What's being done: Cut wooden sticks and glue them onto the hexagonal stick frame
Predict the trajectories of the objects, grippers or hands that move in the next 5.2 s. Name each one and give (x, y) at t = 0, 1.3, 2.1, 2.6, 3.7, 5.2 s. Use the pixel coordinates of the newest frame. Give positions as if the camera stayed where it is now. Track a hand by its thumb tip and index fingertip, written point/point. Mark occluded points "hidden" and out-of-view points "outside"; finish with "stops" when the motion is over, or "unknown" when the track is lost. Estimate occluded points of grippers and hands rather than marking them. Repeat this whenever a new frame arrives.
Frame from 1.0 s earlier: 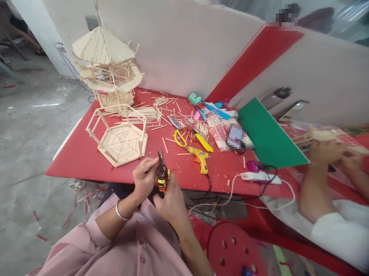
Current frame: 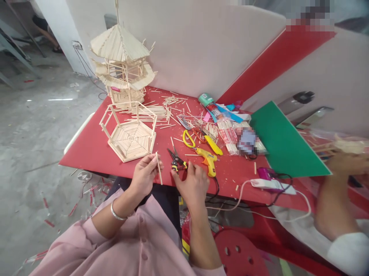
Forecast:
thin wooden stick: (159, 169) (138, 149) (137, 147) (137, 147) (137, 147) (150, 174)
left hand: (159, 157)/(157, 157) (127, 148)/(130, 157) (125, 148)/(128, 151) (125, 148)/(128, 150) (124, 149)/(128, 151) (157, 161)/(157, 167)
right hand: (175, 171)/(188, 162) (150, 147)/(153, 146) (148, 147)/(151, 146) (149, 145)/(151, 145) (149, 145)/(150, 144) (175, 171)/(180, 164)

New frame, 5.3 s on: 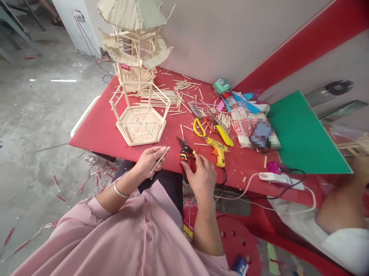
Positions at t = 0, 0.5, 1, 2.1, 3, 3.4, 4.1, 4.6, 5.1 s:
black and yellow snips: (187, 153) (206, 157) (194, 175) (185, 163) (185, 164) (185, 163) (188, 159) stops
thin wooden stick: (160, 160) (163, 159) (170, 155) (174, 157) (178, 152) (177, 152) (180, 148) stops
left hand: (168, 147)/(166, 153) (173, 143)/(171, 145) (179, 139)/(177, 138) (182, 145)/(180, 142) (180, 152)/(186, 147) (179, 150)/(182, 145) (184, 147)/(183, 144) stops
right hand: (183, 161)/(193, 153) (205, 162)/(196, 154) (178, 189)/(180, 173) (174, 176)/(183, 154) (170, 177)/(180, 154) (170, 177)/(175, 157) (172, 172)/(177, 154) (174, 172)/(177, 161) (176, 175)/(184, 153)

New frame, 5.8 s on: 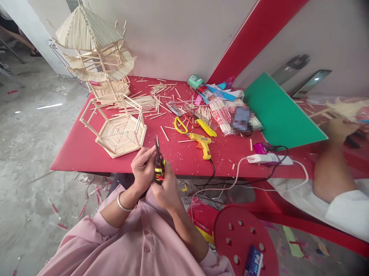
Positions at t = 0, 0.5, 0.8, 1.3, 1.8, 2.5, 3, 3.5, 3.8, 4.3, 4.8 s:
black and yellow snips: (159, 164) (160, 163) (160, 164) (161, 164) (167, 161) (165, 151) stops
thin wooden stick: (155, 153) (155, 151) (155, 151) (157, 152) (155, 153) (148, 162) (146, 161) (155, 154) (154, 148) (153, 150) (150, 162)
yellow utility knife: (206, 127) (206, 127) (206, 127) (206, 127) (206, 127) (206, 127) (206, 127) (206, 127) (201, 123) (175, 147) (174, 157)
left hand: (155, 153)/(159, 147) (157, 153)/(161, 146) (156, 153)/(160, 147) (158, 154)/(162, 149) (156, 153)/(158, 147) (152, 155)/(152, 155) (150, 154)/(152, 152) (159, 146)/(160, 149) (158, 140)/(159, 144) (158, 142)/(161, 146) (157, 147)/(158, 147)
right hand: (154, 179)/(156, 166) (156, 179)/(158, 160) (154, 178)/(157, 164) (155, 178)/(159, 161) (162, 176)/(163, 163) (158, 150)/(158, 151) (168, 156)/(170, 155) (192, 128)/(190, 129) (204, 127)/(203, 123) (177, 154)/(176, 141) (175, 161)/(174, 148)

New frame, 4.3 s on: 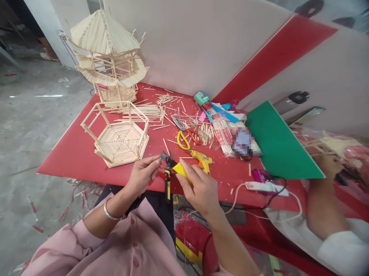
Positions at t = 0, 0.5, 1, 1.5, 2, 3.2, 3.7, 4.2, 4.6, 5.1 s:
thin wooden stick: (155, 167) (150, 180) (152, 176) (151, 175) (152, 176) (153, 174) (152, 173) (151, 173) (149, 169) (139, 170)
yellow utility knife: (179, 169) (176, 185) (175, 185) (174, 183) (175, 184) (172, 182) (171, 181) (171, 178) (213, 140) (212, 147)
left hand: (162, 160)/(163, 163) (160, 166)/(160, 165) (159, 169)/(160, 166) (158, 172)/(159, 166) (161, 173)/(161, 168) (159, 173)/(158, 176) (158, 171)/(155, 178) (157, 170)/(155, 174) (151, 169)/(153, 163) (140, 170)/(142, 161)
right hand: (180, 175)/(180, 160) (177, 182)/(177, 168) (176, 184)/(176, 170) (175, 183)/(175, 169) (175, 185)/(173, 171) (173, 187)/(173, 173) (172, 185)/(174, 172) (173, 183)/(174, 170) (213, 142)/(216, 140) (141, 171)/(139, 172)

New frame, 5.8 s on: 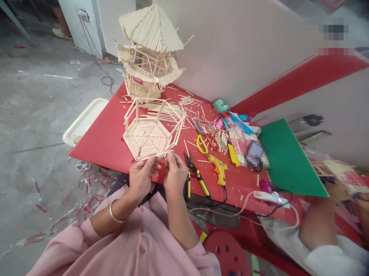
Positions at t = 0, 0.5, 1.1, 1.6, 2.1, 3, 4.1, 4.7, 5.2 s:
thin wooden stick: (160, 155) (159, 156) (150, 159) (142, 154) (155, 156) stops
yellow hot glue gun: (219, 166) (219, 164) (240, 169) (197, 157) stops
left hand: (154, 156)/(157, 159) (155, 157)/(155, 160) (149, 154)/(152, 159) (144, 151)/(147, 154) (154, 152)/(156, 157) (153, 152)/(154, 157) (153, 152)/(154, 159) (152, 152)/(154, 159) (149, 151)/(152, 155)
right hand: (170, 152)/(164, 156) (218, 170)/(222, 168) (228, 178)/(229, 176) (196, 167)/(194, 173) (195, 169)/(193, 175) (194, 169)/(194, 175) (197, 169)/(198, 176) (196, 171)/(197, 169) (196, 171)/(198, 169)

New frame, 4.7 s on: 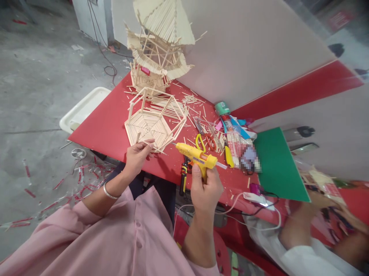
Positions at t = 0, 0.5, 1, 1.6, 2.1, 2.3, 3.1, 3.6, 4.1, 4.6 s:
thin wooden stick: (153, 148) (153, 147) (152, 147) (152, 146) (154, 148) (153, 142) (153, 140) (153, 140) (153, 139) (144, 138)
yellow hot glue gun: (198, 157) (196, 155) (194, 154) (192, 151) (210, 156) (212, 156) (205, 157) (202, 156) (201, 156) (173, 145)
left hand: (153, 144)/(154, 151) (150, 142)/(152, 146) (151, 142)/(152, 146) (150, 142)/(152, 144) (153, 144)/(150, 144) (154, 141)/(151, 140) (153, 138)/(152, 141) (153, 138)/(153, 140) (153, 137)/(152, 139) (152, 138)/(151, 142)
right hand: (195, 165)/(196, 164) (196, 164)/(197, 164) (194, 164)/(196, 163) (192, 160)/(194, 166) (204, 167)/(201, 169) (205, 168)/(204, 165) (198, 167)/(198, 168) (195, 168)/(197, 167) (194, 168)/(197, 166) (169, 155)/(175, 152)

